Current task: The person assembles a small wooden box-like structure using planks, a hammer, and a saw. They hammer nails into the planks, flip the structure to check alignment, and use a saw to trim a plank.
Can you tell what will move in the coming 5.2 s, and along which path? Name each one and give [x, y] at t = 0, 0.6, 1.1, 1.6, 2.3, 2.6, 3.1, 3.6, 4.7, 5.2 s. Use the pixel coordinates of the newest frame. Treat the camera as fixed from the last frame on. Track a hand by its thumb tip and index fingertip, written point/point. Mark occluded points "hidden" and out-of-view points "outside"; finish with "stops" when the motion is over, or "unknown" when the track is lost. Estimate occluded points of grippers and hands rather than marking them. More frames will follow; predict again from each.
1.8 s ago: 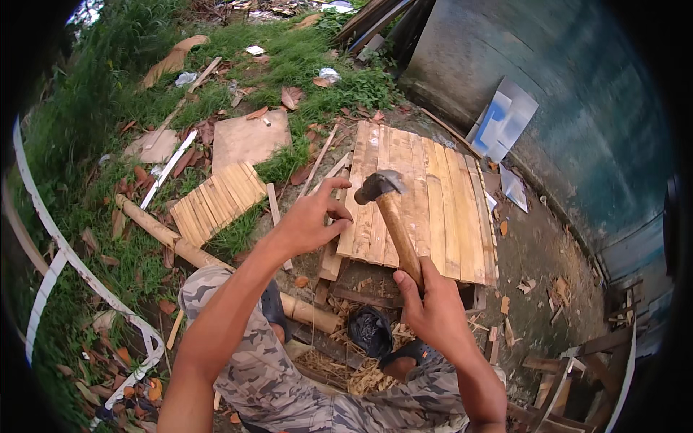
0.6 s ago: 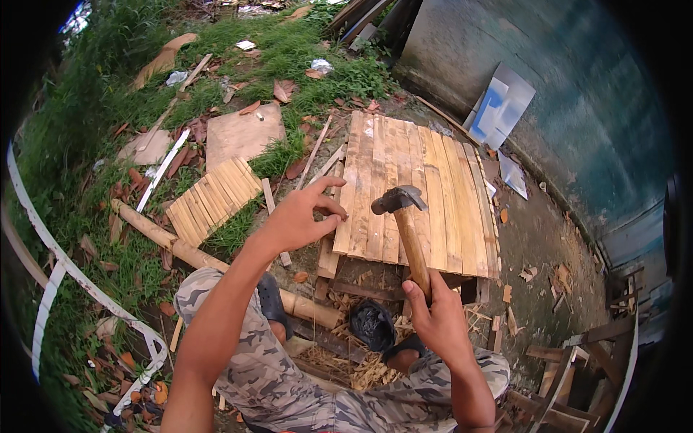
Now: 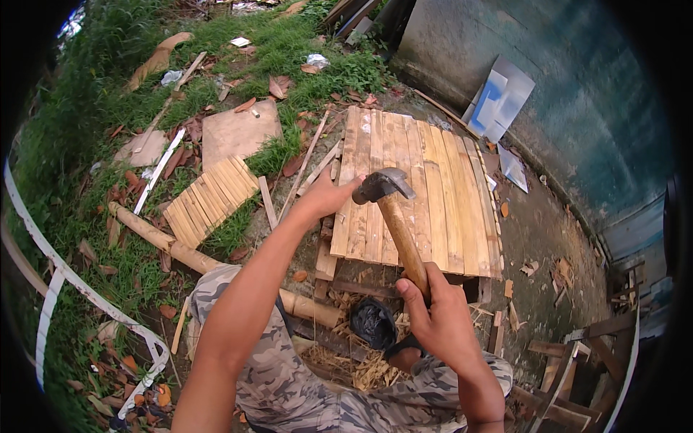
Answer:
claw hammer with wooden handle: [396, 223] [378, 233] [401, 222] [449, 209] [412, 250] [492, 259] [514, 274] [505, 273] [495, 266] [495, 265]
slatted wooden box frame: [416, 197] [416, 195] [419, 198] [420, 198] [419, 198] [407, 208] stops
left hand: [367, 179]/[328, 167] [367, 182]/[331, 170] [372, 185]/[330, 167] [372, 187]/[329, 170] [364, 183]/[327, 171] [336, 198]/[323, 185] [371, 338]/[368, 335] [363, 334]/[362, 330] [375, 326]/[368, 327] [379, 321]/[379, 323]
right hand: [404, 285]/[419, 284] [395, 285]/[409, 274] [408, 277]/[420, 278] [420, 272]/[430, 275] [414, 298]/[422, 300] [479, 289]/[478, 292] [495, 296]/[492, 302] [488, 289]/[487, 295] [477, 287]/[480, 292] [478, 285]/[481, 293]

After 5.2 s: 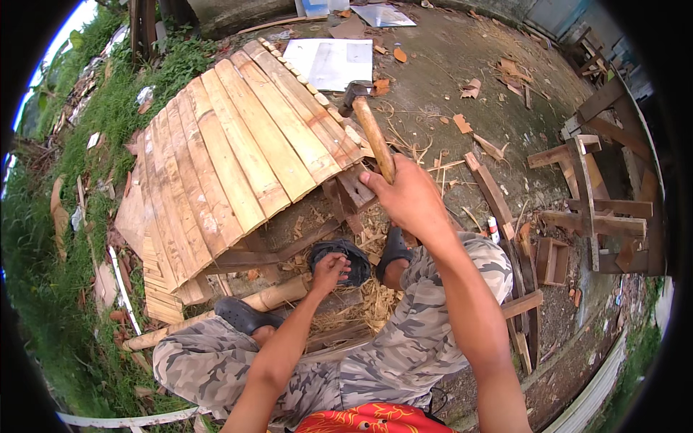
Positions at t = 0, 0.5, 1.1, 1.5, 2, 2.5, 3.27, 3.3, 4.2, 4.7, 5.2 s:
claw hammer with wooden handle: [372, 134] [379, 137] [377, 139] [368, 144] [367, 146] [368, 142] [388, 128] [385, 127] [291, 146] stops
small metal nail: hidden hidden hidden hidden hidden hidden [268, 331] [260, 335] [150, 143] [156, 156] [155, 143]
left hand: [343, 258]/[345, 259] [329, 273]/[327, 273] [338, 237]/[338, 231] [330, 243]/[332, 229] [334, 237]/[330, 222] [340, 261]/[323, 239] [268, 326]/[264, 315] [253, 333]/[250, 321] [152, 151]/[153, 146] [156, 160]/[157, 153] [155, 147]/[156, 143]
right hand: [366, 175]/[387, 176] [371, 169]/[388, 173] [371, 176]/[388, 182] [367, 184]/[388, 190] [365, 186]/[385, 190] [367, 180]/[388, 189] [381, 171]/[397, 177] [380, 169]/[396, 176] [302, 194]/[319, 193] stops

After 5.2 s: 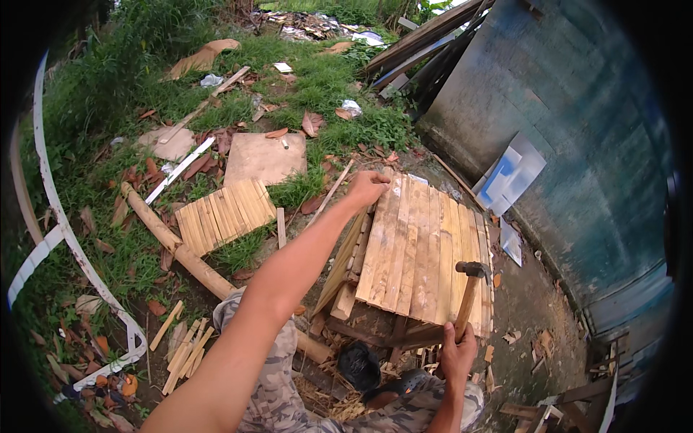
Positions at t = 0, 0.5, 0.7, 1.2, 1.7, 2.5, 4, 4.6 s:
claw hammer with wooden handle: [467, 301] [469, 302] [467, 301] [464, 300] [435, 223] [408, 215] stops
small metal nail: [389, 184] [389, 182] [389, 187] [383, 195] [383, 197] [381, 199] hidden [381, 200]
left hand: [388, 188]/[386, 184] [392, 185]/[390, 180] [387, 194]/[386, 189] [381, 199]/[383, 189] stops
right hand: [450, 324]/[450, 331] [451, 324]/[450, 331] [450, 325]/[450, 332] [447, 325]/[448, 331] [426, 251]/[433, 262] [401, 239]/[411, 248] [401, 231]/[412, 239] [398, 236]/[409, 243]

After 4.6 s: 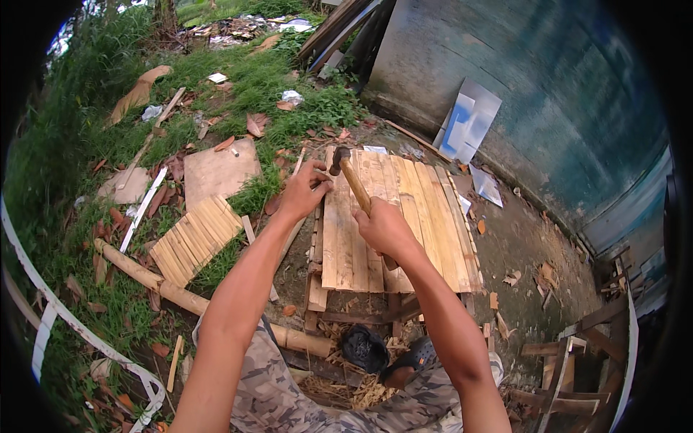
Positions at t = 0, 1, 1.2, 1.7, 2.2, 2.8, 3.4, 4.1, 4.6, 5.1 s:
claw hammer with wooden handle: [356, 188] [356, 176] [352, 183] [358, 184] [377, 164] [375, 162] [360, 189] [513, 247] [497, 256] [493, 254]
left hand: [330, 184]/[322, 170] [337, 174]/[334, 177] [336, 174]/[333, 180] [337, 171]/[340, 180] [337, 172]/[339, 180] [336, 171]/[342, 179] [331, 169]/[338, 179] [332, 173]/[319, 170] [339, 177]/[312, 166] [356, 177]/[340, 150]
right hand: [354, 214]/[368, 218] [354, 204]/[370, 212] [349, 211]/[367, 219] [355, 207]/[368, 219] [364, 190]/[374, 201] [364, 194]/[377, 202] [355, 218]/[367, 224] [484, 265]/[485, 273] [464, 275]/[471, 276] [463, 276]/[472, 278]

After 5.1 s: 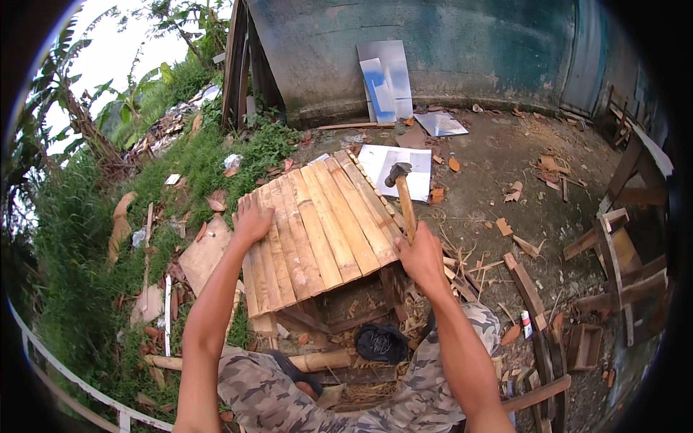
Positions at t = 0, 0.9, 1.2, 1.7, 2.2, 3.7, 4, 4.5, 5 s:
claw hammer with wooden handle: [406, 204] [413, 207] [416, 212] [427, 209] [426, 315] [370, 357] stops
slatted wooden box frame: [316, 234] [319, 238] [318, 236] [316, 241] [320, 239] [324, 238] [325, 251] [332, 302] [339, 320]
left hand: [273, 208]/[253, 195] [324, 186]/[307, 173] [333, 216]/[312, 195] [300, 303]/[293, 272] [242, 244]/[233, 248] [256, 230]/[263, 233] [255, 242]/[254, 243] [221, 267]/[233, 258] [215, 252]/[242, 243]
right hand: [399, 239]/[414, 235] [401, 242]/[417, 238] [402, 240]/[416, 235] [418, 221]/[424, 230] [448, 324]/[457, 320] [376, 198]/[393, 207] [391, 211]/[402, 212] [433, 300]/[444, 276] [461, 227]/[444, 237]

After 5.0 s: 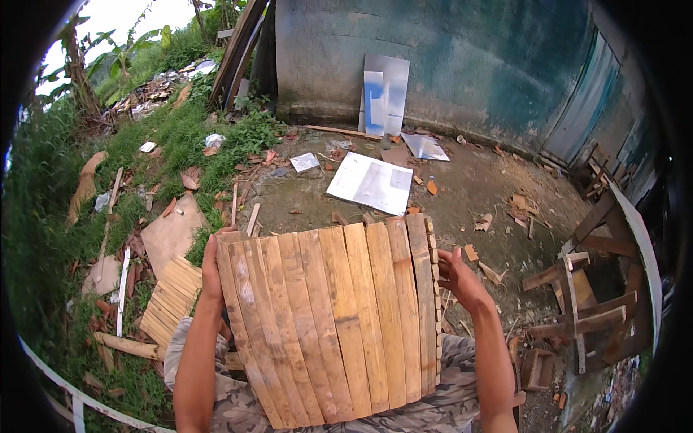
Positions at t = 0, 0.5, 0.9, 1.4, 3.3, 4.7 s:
slatted wooden box frame: [336, 319] [333, 318] [332, 319] [315, 242] [292, 247] [294, 244]
left hand: [208, 232]/[237, 228] [206, 213]/[237, 228] [209, 215]/[233, 243] [181, 141]/[210, 169] [228, 255]/[219, 274] [232, 258]/[218, 267]
right hand: [457, 245]/[434, 253] [435, 206]/[398, 214] [430, 202]/[401, 222] [421, 129]/[395, 151] [368, 242]/[368, 224] [355, 244]/[365, 238]

